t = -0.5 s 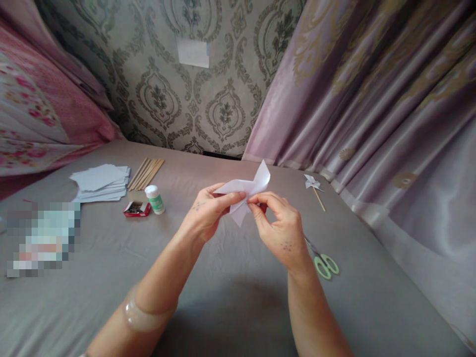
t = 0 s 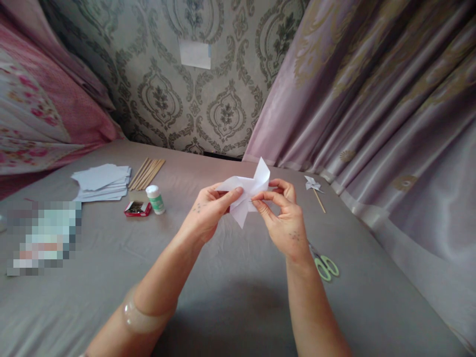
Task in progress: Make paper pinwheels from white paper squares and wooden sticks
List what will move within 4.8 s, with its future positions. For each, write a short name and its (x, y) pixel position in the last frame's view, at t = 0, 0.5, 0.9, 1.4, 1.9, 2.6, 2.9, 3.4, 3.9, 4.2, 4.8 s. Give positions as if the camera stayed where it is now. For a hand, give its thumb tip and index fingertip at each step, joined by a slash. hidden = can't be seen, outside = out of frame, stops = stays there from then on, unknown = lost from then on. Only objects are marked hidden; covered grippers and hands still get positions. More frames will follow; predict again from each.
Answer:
left hand: (248, 191)/(247, 191) (250, 193)/(251, 197) (251, 200)/(252, 196) (251, 200)/(252, 196) (254, 202)/(255, 197) (255, 203)/(254, 197) (254, 200)/(252, 195) (254, 202)/(252, 198) (253, 201)/(252, 197) stops
right hand: (255, 200)/(254, 200) (253, 203)/(251, 203) (254, 203)/(252, 202) (255, 202)/(253, 202) (255, 202)/(252, 202) (252, 201)/(250, 202) (250, 200)/(249, 202) (251, 200)/(249, 203) (251, 201)/(250, 203) (250, 200)/(249, 202) (250, 199)/(260, 193)

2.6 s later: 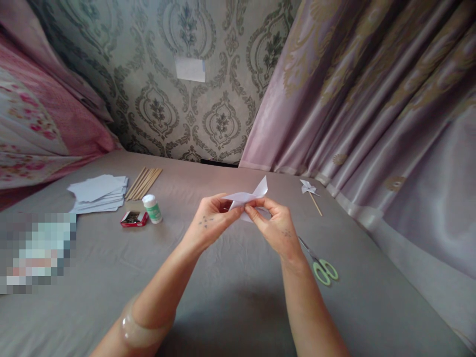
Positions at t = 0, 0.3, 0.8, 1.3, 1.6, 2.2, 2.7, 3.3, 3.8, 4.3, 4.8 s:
right hand: (247, 207)/(246, 208) (246, 207)/(244, 208) (246, 207)/(244, 210) (246, 208)/(245, 210) (246, 207)/(245, 209) (245, 206)/(254, 199) (247, 205)/(260, 184) (251, 203)/(266, 193) (250, 201)/(262, 192) (253, 202)/(250, 202) (249, 207)/(248, 207)

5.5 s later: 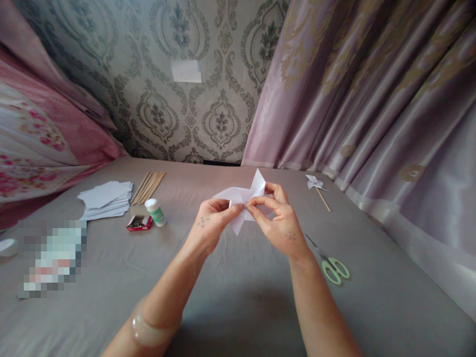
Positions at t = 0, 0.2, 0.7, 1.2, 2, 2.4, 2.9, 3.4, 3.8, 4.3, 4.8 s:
left hand: (247, 207)/(246, 208) (248, 207)/(247, 207) (248, 207)/(248, 204) (249, 210)/(245, 206) (248, 209)/(245, 206) (248, 209)/(245, 206) (244, 204)/(240, 203) (247, 208)/(243, 208) (245, 210)/(243, 208) (245, 207)/(241, 210) (234, 206)/(235, 206)
right hand: (249, 207)/(247, 207) (250, 208)/(248, 207) (251, 207)/(247, 208) (248, 205)/(245, 207) (246, 205)/(246, 208) (246, 205)/(244, 208) (255, 197)/(256, 187) (243, 206)/(241, 204) (243, 206)/(241, 205) (243, 207)/(242, 205) (249, 209)/(251, 205)

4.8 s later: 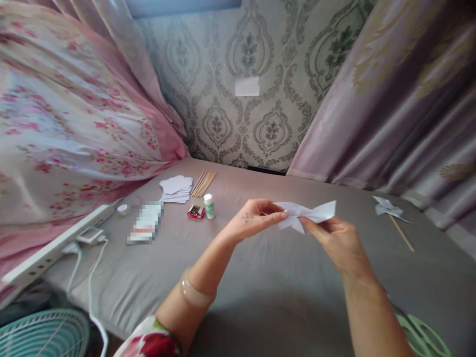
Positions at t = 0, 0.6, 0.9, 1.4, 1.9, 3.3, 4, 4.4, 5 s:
white paper pinwheel: (299, 214) (272, 250) (275, 254) (275, 254) (275, 254) (277, 254) (282, 234) (271, 223) (267, 218)
wooden stick: hidden hidden hidden (196, 164) (273, 222) (244, 251) (248, 259) (246, 269) (244, 272)
left hand: (287, 212)/(286, 213) (190, 186)/(192, 187) (202, 189)/(200, 187) (198, 174)/(195, 174) (272, 240)/(267, 243) (248, 223)/(247, 219) (256, 230)/(253, 225) (262, 237)/(258, 229) (261, 235)/(260, 230)
right hand: (300, 219)/(301, 215) (273, 250)/(272, 248) (287, 250)/(288, 242) (299, 250)/(299, 247) (284, 227)/(279, 223) (300, 263)/(294, 261) (285, 240)/(281, 236) (272, 228)/(271, 223) (269, 228)/(266, 229)

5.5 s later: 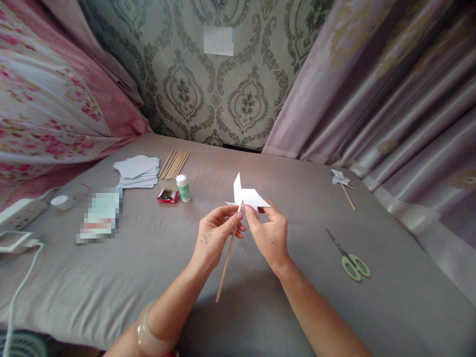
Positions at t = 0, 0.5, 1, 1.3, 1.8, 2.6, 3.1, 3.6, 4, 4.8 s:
white paper pinwheel: (246, 197) (246, 198) (246, 198) (246, 199) (242, 200) (243, 201) (244, 204) (250, 210) stops
left hand: (243, 215)/(241, 209) (243, 215)/(241, 210) (244, 215)/(241, 210) (244, 215)/(241, 211) (243, 215)/(241, 212) (242, 218)/(240, 214) (243, 216)/(241, 214) (250, 224)/(248, 217) (250, 225)/(247, 220) (251, 213)/(250, 215)

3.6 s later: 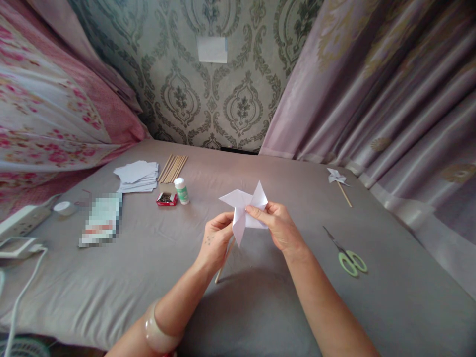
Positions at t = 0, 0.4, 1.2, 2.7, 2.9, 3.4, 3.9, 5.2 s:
white paper pinwheel: (245, 209) (245, 211) (246, 209) (265, 172) (259, 171) (271, 176) (275, 179) (242, 166)
wooden stick: (229, 247) (229, 248) (230, 250) (252, 203) (249, 202) (258, 203) (259, 204) (247, 202)
small metal thumbtack: hidden hidden hidden (265, 172) (260, 171) (272, 177) (276, 179) (242, 166)
left hand: (246, 222)/(244, 217) (245, 223)/(244, 219) (246, 212)/(246, 214) (254, 213)/(253, 212) (252, 212)/(251, 210) (256, 216)/(256, 216) (255, 216)/(256, 217) (252, 212)/(250, 210)
right hand: (246, 208)/(244, 209) (245, 212)/(243, 212) (246, 208)/(243, 209) (287, 189)/(284, 179) (269, 215)/(255, 213) (284, 219)/(271, 218) (289, 221)/(275, 220) (251, 218)/(252, 224)

